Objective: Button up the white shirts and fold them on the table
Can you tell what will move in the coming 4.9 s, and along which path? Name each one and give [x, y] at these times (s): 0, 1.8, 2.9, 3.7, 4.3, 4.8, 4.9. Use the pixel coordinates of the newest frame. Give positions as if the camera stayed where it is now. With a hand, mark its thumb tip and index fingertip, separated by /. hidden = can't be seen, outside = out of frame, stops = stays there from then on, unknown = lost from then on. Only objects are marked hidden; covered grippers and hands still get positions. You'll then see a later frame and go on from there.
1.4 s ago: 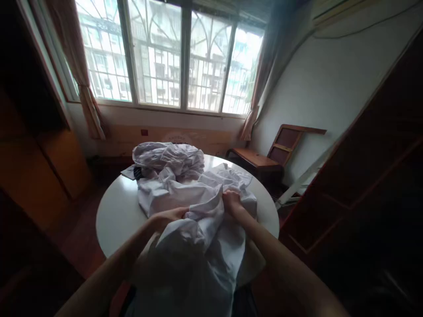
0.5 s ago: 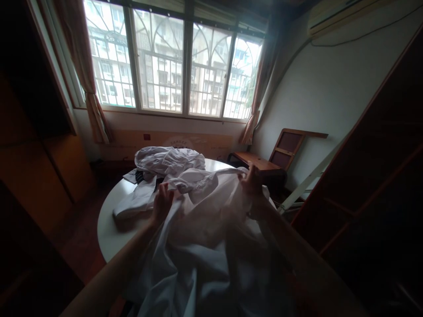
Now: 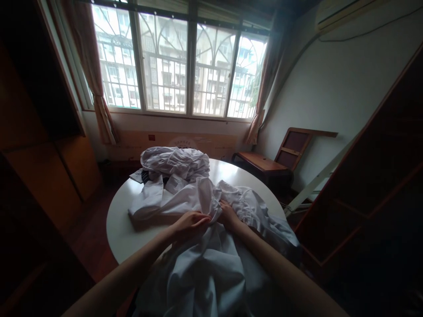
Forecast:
white button-up shirt: [208, 242] [205, 231] [202, 230] [195, 238] [196, 238] [196, 241] [198, 241]
left hand: [208, 219]/[210, 225] [126, 182]/[126, 186] [167, 167]/[166, 162] [169, 195]/[174, 195] [171, 189]/[173, 183] [210, 207]/[211, 206] [207, 201]/[207, 201]
right hand: [213, 213]/[210, 210] [288, 190]/[290, 193] unknown

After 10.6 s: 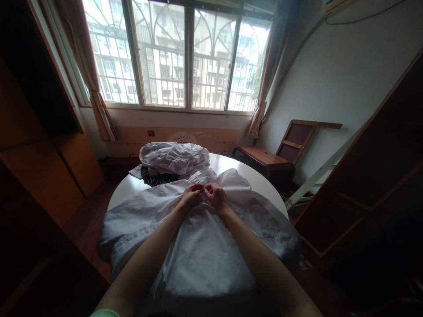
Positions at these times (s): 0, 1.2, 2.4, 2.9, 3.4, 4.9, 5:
white button-up shirt: [202, 236] [201, 237] [201, 236] [201, 236] [202, 237] [202, 219] [200, 223]
right hand: [205, 190]/[206, 190] [204, 191]/[206, 192] [203, 192]/[205, 193] [204, 194]/[205, 195] [204, 194]/[204, 195] [247, 164]/[249, 157] [237, 175]/[240, 163]

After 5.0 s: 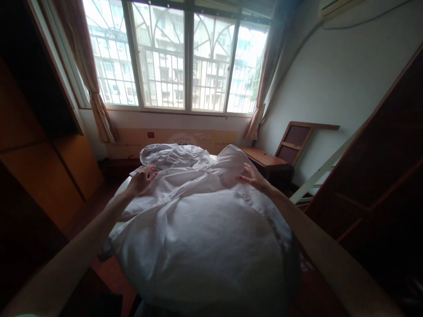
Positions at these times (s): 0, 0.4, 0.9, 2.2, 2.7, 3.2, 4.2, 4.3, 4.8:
white button-up shirt: [202, 225] [201, 230] [206, 233] [204, 220] [199, 231] [199, 230] [207, 192] [208, 192] [203, 191]
left hand: [158, 173]/[156, 171] [154, 223]/[150, 221] [184, 202]/[187, 198] [143, 167]/[146, 168] unknown
right hand: [238, 176]/[240, 164] [228, 206]/[229, 197] [228, 206]/[228, 198] [219, 199]/[220, 204] [240, 183]/[244, 189] [227, 192]/[224, 190] [226, 162]/[226, 160] [220, 166]/[220, 165] [202, 165]/[202, 171]

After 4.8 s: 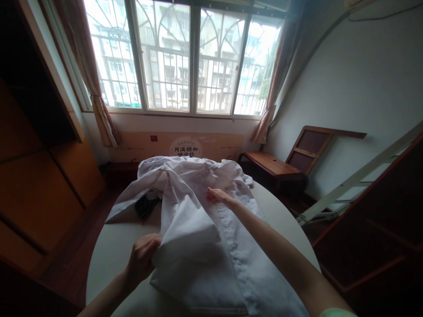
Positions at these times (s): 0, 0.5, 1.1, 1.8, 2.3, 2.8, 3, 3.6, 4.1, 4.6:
white button-up shirt: [208, 229] [207, 228] [201, 228] [209, 234] [210, 238] [209, 252] [208, 251] [209, 247] [209, 244] [209, 242]
right hand: [207, 189]/[207, 196] [200, 186]/[200, 187] [216, 183]/[214, 192] [227, 216]/[229, 218] [236, 216]/[233, 214] [240, 229]/[241, 232] [234, 213]/[233, 211] [228, 208]/[228, 207] [216, 206]/[220, 198] [221, 201]/[220, 199]

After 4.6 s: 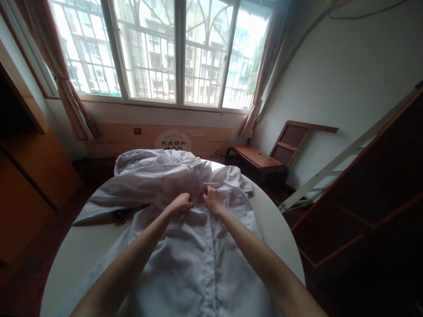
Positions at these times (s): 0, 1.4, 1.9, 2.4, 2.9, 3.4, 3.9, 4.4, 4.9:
white button-up shirt: [193, 238] [191, 231] stops
left hand: [193, 206]/[190, 207] [202, 194]/[203, 195] [202, 194]/[203, 195] [201, 194]/[203, 195] [204, 193]/[203, 195] [202, 195]/[201, 196] [202, 196]/[200, 197] [201, 195]/[200, 195] [198, 197]/[202, 190]

